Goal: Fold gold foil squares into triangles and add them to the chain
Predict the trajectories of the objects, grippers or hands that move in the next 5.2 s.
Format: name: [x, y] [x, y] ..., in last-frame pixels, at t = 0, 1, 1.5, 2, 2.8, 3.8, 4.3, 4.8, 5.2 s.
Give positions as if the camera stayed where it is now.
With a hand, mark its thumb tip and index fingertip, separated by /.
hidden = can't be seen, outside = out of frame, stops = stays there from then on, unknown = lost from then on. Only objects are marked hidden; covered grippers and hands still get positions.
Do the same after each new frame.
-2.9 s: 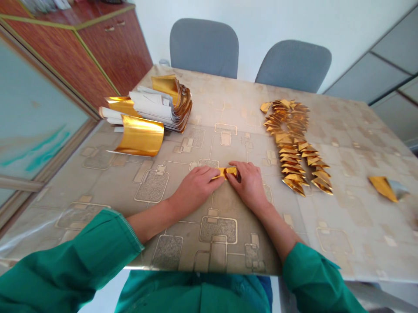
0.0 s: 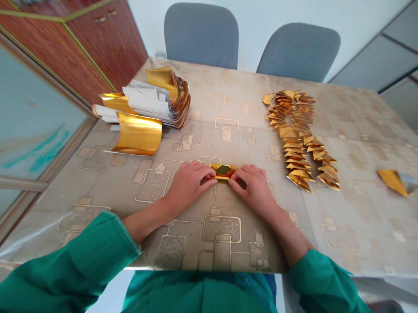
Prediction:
left hand: [217, 180]/[213, 178] [218, 182]/[220, 180] [213, 180]/[212, 179] [214, 178]/[213, 178] [215, 176]/[219, 169] [217, 186]/[227, 161] [216, 184]/[223, 178] [209, 184]/[219, 186] [220, 188]/[218, 186]
right hand: [230, 179]/[233, 185] [230, 175]/[232, 179] [236, 177]/[237, 180] [223, 183]/[223, 179] [235, 173]/[233, 157] [234, 176]/[233, 179] [232, 183]/[224, 180] [227, 201]/[224, 187] [227, 181]/[228, 183]

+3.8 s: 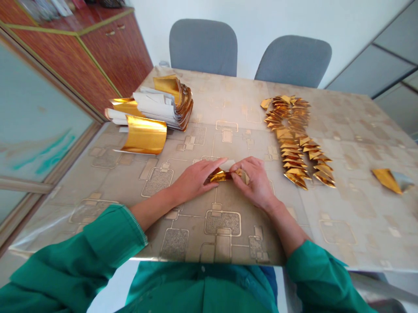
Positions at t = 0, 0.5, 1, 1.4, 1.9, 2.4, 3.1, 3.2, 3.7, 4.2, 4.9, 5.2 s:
left hand: [218, 184]/[227, 159] [217, 182]/[223, 175] [211, 181]/[220, 184] [220, 185]/[219, 184] [218, 185]/[220, 184] [217, 179]/[220, 165] [218, 179]/[220, 175] [218, 179]/[220, 178] [217, 180]/[215, 181] [216, 176]/[222, 157] [218, 179]/[218, 178] [217, 181]/[222, 175]
right hand: [234, 173]/[233, 176] [232, 180]/[224, 178] [227, 196]/[225, 184] [227, 179]/[228, 181] [234, 174]/[238, 179] [233, 175]/[236, 180] [234, 173]/[235, 157] [235, 173]/[235, 157] [239, 173]/[236, 160] [239, 173]/[233, 155] [228, 176]/[229, 173] [229, 171]/[230, 172]

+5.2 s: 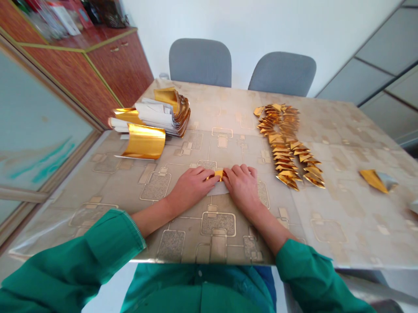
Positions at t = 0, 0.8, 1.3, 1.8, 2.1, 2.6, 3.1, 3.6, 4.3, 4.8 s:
left hand: [213, 184]/[217, 178] [209, 191]/[212, 184] [213, 195]/[220, 186] [217, 189]/[218, 188] [217, 184]/[217, 185] [221, 183]/[216, 183] [220, 182]/[214, 180] [218, 189]/[220, 189] [221, 189]/[224, 188] [220, 195]/[223, 193]
right hand: [225, 175]/[225, 175] [234, 171]/[228, 166] [227, 183]/[222, 180] [231, 187]/[222, 188] [225, 193]/[225, 191] [224, 186]/[227, 190] [225, 185]/[228, 186] [225, 185]/[226, 181] [236, 188]/[229, 185] [226, 189]/[229, 189]

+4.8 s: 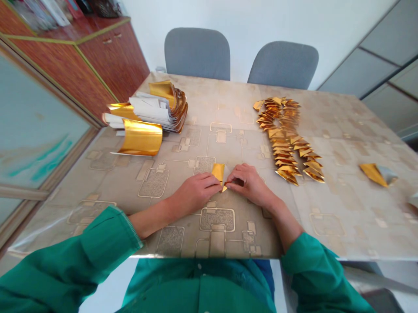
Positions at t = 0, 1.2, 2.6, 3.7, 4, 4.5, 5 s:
left hand: [218, 191]/[222, 189] [216, 196]/[223, 192] [215, 181]/[216, 180] [215, 188]/[222, 186] stops
right hand: [225, 185]/[228, 185] [227, 181]/[231, 180] [224, 183]/[222, 184] [222, 182]/[222, 177] [221, 182]/[222, 178] [221, 181]/[224, 175] [224, 180]/[225, 173]

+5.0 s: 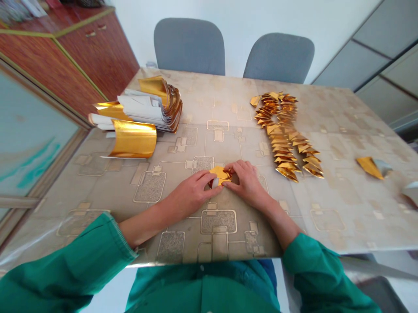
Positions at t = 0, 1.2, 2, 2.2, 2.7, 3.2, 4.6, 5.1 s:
left hand: [213, 191]/[222, 188] [214, 195]/[217, 190] [217, 184]/[218, 184] [217, 183]/[217, 181] [218, 186]/[219, 184] [214, 178]/[215, 179] [211, 197]/[219, 190] [211, 194]/[218, 190]
right hand: [224, 180]/[225, 173] [227, 182]/[229, 182] [231, 178]/[226, 175] [233, 178]/[226, 179] [227, 185]/[220, 181] [227, 191]/[220, 177] [221, 182]/[223, 185] [228, 176]/[234, 164]

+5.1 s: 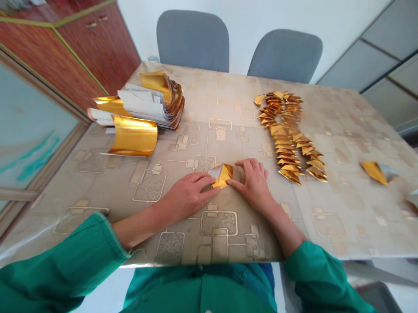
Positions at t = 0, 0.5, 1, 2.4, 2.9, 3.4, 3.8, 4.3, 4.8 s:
gold foil sheet with white backing: [221, 175] [222, 175] [218, 172] [216, 174] [215, 172] stops
left hand: [211, 195]/[219, 191] [212, 194]/[219, 190] [214, 187]/[214, 185] [211, 182]/[212, 179] [210, 177]/[210, 176] [210, 171]/[208, 172] [209, 170]/[208, 166] [213, 175]/[219, 172] [210, 176]/[215, 173]
right hand: [230, 176]/[235, 165] [231, 177]/[233, 160] [229, 180]/[222, 179] [222, 180]/[221, 182] [224, 176]/[222, 177] [222, 171]/[221, 171] [224, 170]/[221, 168] [222, 172]/[217, 167] [225, 174]/[221, 172]

